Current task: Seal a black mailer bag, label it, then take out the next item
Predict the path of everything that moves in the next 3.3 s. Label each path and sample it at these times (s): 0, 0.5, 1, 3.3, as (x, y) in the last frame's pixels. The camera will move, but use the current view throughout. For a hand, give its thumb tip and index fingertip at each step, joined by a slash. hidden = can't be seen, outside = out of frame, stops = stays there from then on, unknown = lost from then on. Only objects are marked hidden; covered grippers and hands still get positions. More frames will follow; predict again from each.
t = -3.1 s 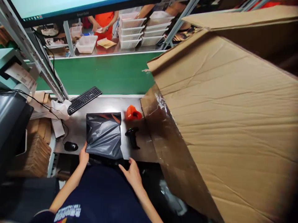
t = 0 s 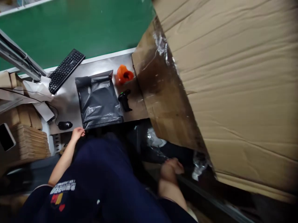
left hand: (85, 129)/(84, 131) (79, 130)/(80, 123) (82, 121)/(88, 115) (90, 103)/(86, 96)

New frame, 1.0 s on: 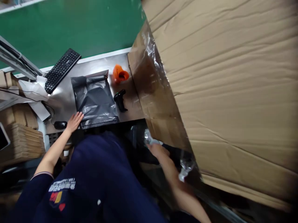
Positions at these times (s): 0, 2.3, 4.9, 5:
black mailer bag: (95, 101) (92, 100) (97, 94) (96, 95)
white shipping label: outside outside (6, 60) (31, 68)
left hand: (78, 121)/(84, 115) (85, 103)/(81, 95) (20, 65)/(21, 66) (44, 72)/(44, 74)

